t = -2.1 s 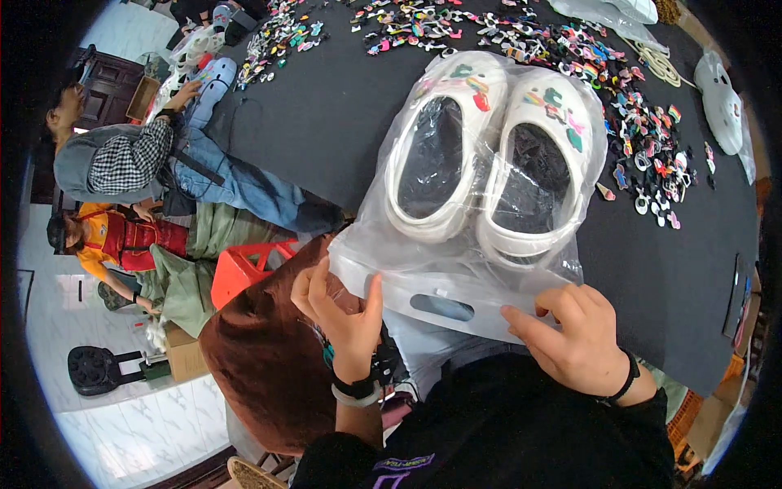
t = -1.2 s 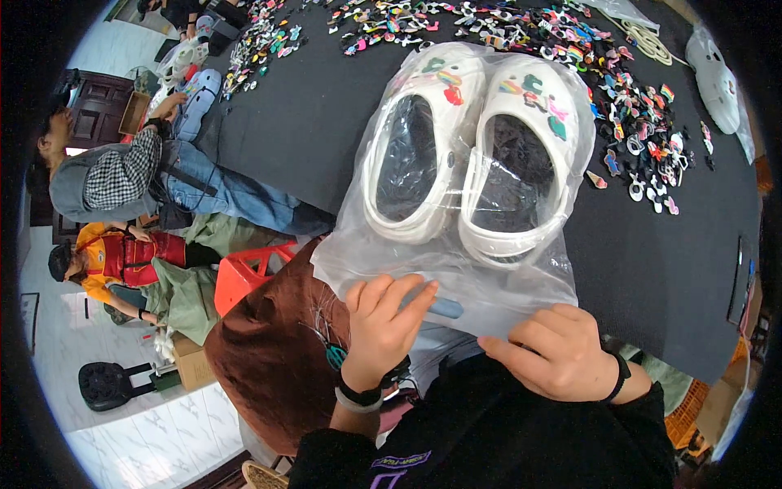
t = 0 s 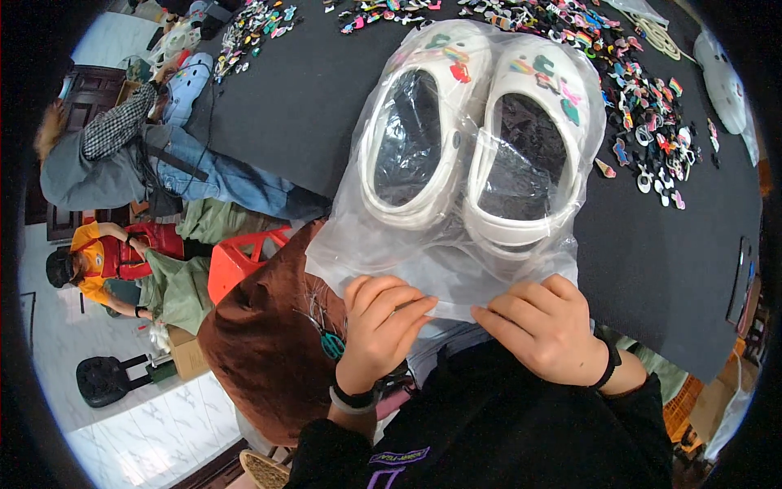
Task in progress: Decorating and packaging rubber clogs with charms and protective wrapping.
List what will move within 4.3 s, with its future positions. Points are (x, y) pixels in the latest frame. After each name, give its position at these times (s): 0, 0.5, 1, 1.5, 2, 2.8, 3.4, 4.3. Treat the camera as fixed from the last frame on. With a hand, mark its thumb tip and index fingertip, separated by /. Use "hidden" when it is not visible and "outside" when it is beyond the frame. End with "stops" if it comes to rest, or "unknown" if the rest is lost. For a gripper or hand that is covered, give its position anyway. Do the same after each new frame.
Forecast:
translucent plastic bag: (459, 186) (461, 187) (460, 186) (460, 189) (461, 187) (466, 188) (481, 179) (489, 193)
left hand: (427, 320)/(430, 300) (425, 308)/(418, 312) (420, 312)/(412, 317) (420, 313)/(418, 325) (432, 324)/(439, 313) (408, 309)/(398, 296) (421, 275)/(336, 215) (405, 278)/(388, 201)
right hand: (505, 333)/(487, 312) (503, 342)/(485, 321) (502, 344)/(483, 322) (500, 343)/(477, 324) (503, 338)/(487, 319) (510, 335)/(492, 317) (516, 341)/(488, 311) (558, 383)/(556, 356)

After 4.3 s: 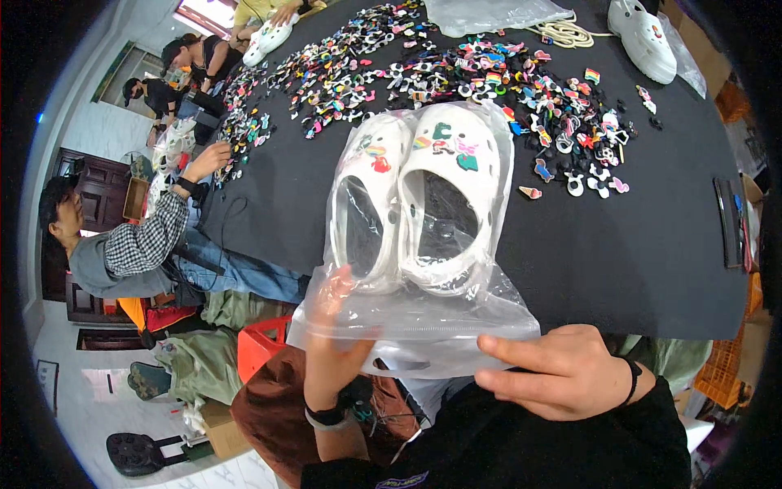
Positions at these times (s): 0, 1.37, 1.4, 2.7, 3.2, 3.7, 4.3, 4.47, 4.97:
translucent plastic bag: (413, 251) (392, 290) (394, 288) (486, 257) (519, 239) (592, 158) (607, 185) (587, 207) (471, 271)
white clog with red heart charm: (367, 202) (351, 256) (352, 256) (385, 288) (316, 284) (292, 186) (321, 181) (316, 191) (316, 191)
white clog with green and pink charms: (450, 198) (412, 297) (413, 297) (438, 361) (350, 367) (360, 212) (384, 194) (370, 186) (370, 186)
left hand: (379, 327)/(350, 273) (348, 348)/(334, 345) (351, 348)/(336, 343) (369, 404)/(346, 405) (290, 406)/(269, 405) (329, 240)/(307, 261) (360, 245)/(334, 232) (361, 284)/(306, 227) (282, 312)/(281, 297)
right hand: (512, 386)/(483, 359) (514, 223)/(503, 176) (498, 225)/(487, 184) (574, 135)/(554, 151) (634, 129)/(619, 124) (703, 151)/(681, 131) (711, 196)/(672, 158) (693, 216)/(639, 173) (696, 274)/(629, 247)

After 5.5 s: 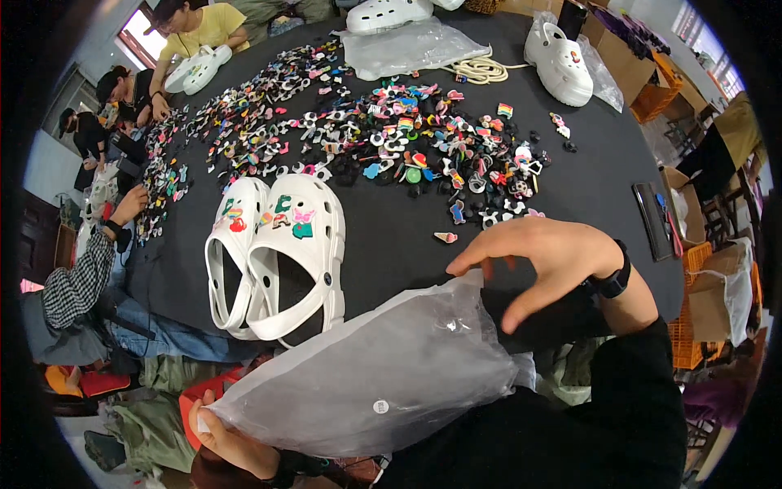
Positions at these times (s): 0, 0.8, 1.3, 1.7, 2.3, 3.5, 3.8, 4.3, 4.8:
translucent plastic bag: (373, 373) (391, 342) (387, 332) (400, 319) (366, 328) (347, 300) (338, 299) (329, 298) (333, 310)
left hand: (198, 411)/(194, 396) (215, 385)/(220, 371) (210, 373)/(218, 353) (300, 403)/(291, 376) (264, 404)/(259, 396) (234, 391)/(241, 372) (229, 388)/(242, 386) (238, 393)/(246, 391) (291, 402)/(279, 381)
right hand: (507, 324)/(458, 261) (470, 207)/(467, 208) (496, 171)/(485, 175) (511, 148)/(486, 155) (508, 254)/(493, 253) (534, 306)/(518, 295) (498, 259)/(476, 263) (498, 203)/(489, 202) (499, 193)/(472, 192)

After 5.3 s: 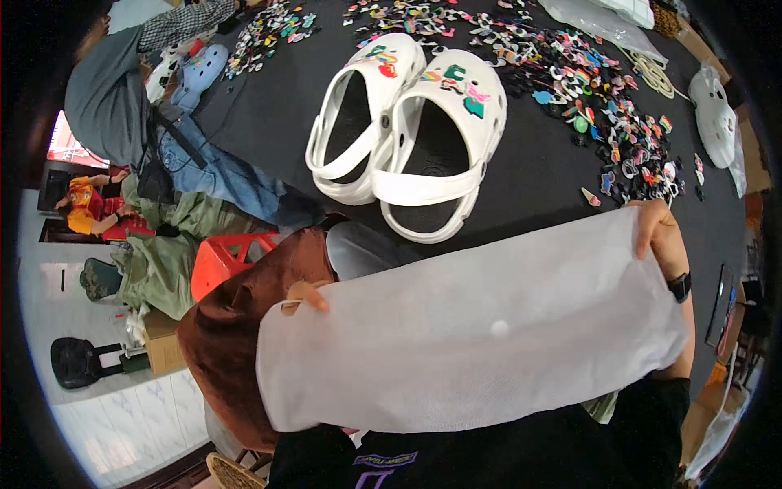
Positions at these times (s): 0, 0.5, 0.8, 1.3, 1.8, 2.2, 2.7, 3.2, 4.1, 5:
translucent plastic bag: (477, 330) (506, 290) (517, 283) (573, 335) (534, 171) (511, 165) (510, 239) (552, 347) (498, 217) (475, 215)
left hand: (319, 302)/(324, 281) (342, 313)/(359, 305) (361, 297)/(366, 252) (461, 345)/(454, 325) (431, 238)/(424, 248) (411, 221)/(421, 198) (390, 358)/(398, 292) (448, 450)/(441, 459) (456, 323)/(440, 251) (447, 299)/(437, 274)
right hand: (632, 223)/(641, 247) (614, 218)/(613, 234) (612, 217)/(613, 238) (649, 251)/(636, 264) (564, 392)/(521, 251) (560, 274)/(543, 253) (570, 362)/(568, 351) (595, 429)/(701, 326) (574, 249)/(557, 229) (541, 300)/(524, 244)

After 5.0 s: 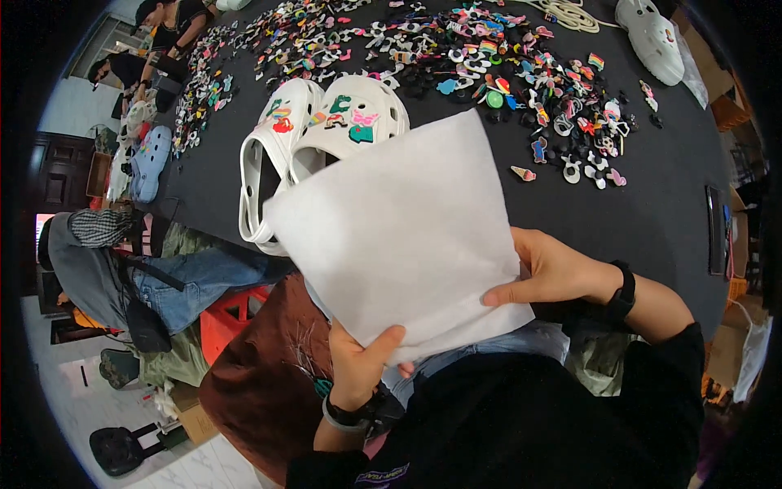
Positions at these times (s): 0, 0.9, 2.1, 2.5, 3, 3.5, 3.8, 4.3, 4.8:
translucent plastic bag: (401, 238) (470, 367) (427, 278) (453, 316) (470, 350) (431, 347) (356, 336) (280, 297) (251, 256)
left hand: (397, 324)/(385, 301) (364, 345)/(383, 334) (404, 335)/(396, 297) (374, 342)/(395, 305) (364, 403)/(369, 328) (394, 382)/(372, 333) (324, 380)/(296, 359) (276, 347)/(253, 335) (267, 293)/(244, 283)
right hand: (488, 304)/(461, 250) (504, 284)/(491, 287) (501, 319)/(465, 257) (509, 301)/(481, 296) (534, 312)/(526, 330) (477, 320)/(459, 340) (423, 278)/(376, 298) (293, 240)/(283, 231) (280, 213)/(242, 200)

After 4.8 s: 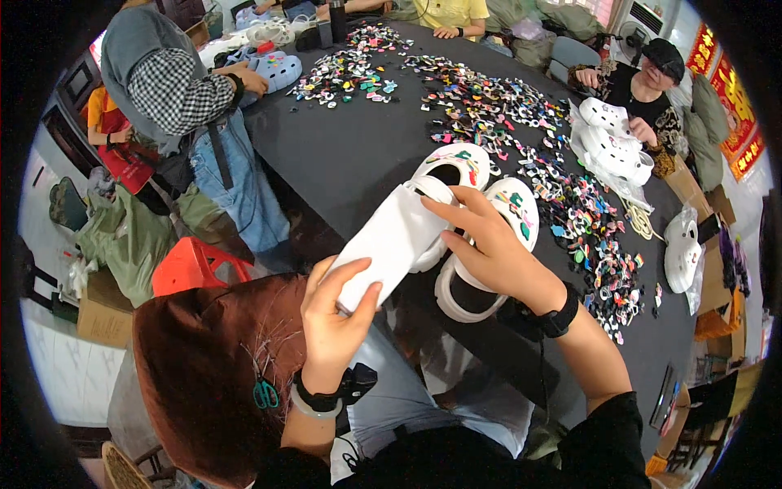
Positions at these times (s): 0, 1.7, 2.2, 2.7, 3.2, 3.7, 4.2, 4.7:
translucent plastic bag: (385, 244) (426, 195) (419, 214) stops
white clog with red heart charm: (446, 189) (449, 189) (433, 206) stops
small teal scissors: (264, 389) (264, 389) (264, 389) (264, 389) (271, 384) (262, 378) (331, 357) (387, 345)
left hand: (368, 284)/(364, 262) (422, 227)/(417, 204) (348, 303)/(340, 278) (274, 392)/(267, 387) (277, 392)/(267, 390) (264, 376)/(265, 374) (340, 370)/(324, 338) (409, 364)/(391, 324)
right hand: (449, 236)/(430, 202) (425, 301)/(430, 230) (516, 353)/(509, 312) (519, 380)/(503, 362) (518, 366)/(502, 350) (517, 216)/(513, 195) (483, 193)/(480, 184) (473, 207)/(459, 191)

